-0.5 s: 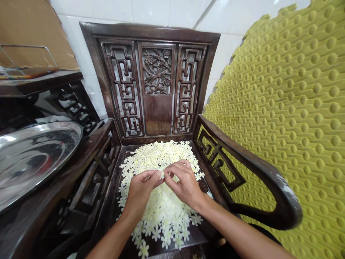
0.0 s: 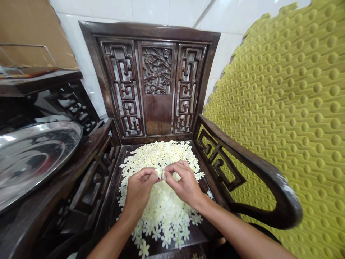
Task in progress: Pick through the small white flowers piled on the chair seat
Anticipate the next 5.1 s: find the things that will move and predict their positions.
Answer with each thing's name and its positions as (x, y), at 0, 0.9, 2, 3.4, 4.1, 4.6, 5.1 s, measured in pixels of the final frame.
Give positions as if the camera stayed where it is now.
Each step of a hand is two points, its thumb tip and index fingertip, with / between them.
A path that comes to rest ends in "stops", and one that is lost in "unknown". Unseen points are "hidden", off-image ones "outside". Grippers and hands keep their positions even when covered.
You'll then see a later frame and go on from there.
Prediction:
small white flower: (162, 176) (162, 174) (167, 171) (164, 170) (167, 170) (165, 173) (166, 174)
left hand: (159, 171)/(159, 175) (162, 173)/(164, 175) (157, 171)/(157, 172) (163, 173)/(163, 174) (163, 173)/(161, 170) (165, 176)/(164, 174) (164, 176)/(163, 174)
right hand: (167, 173)/(166, 177) (163, 173)/(162, 176) (167, 167)/(165, 172) (168, 165)/(168, 171) (168, 165)/(169, 170) (165, 168)/(169, 176) (165, 168)/(168, 177)

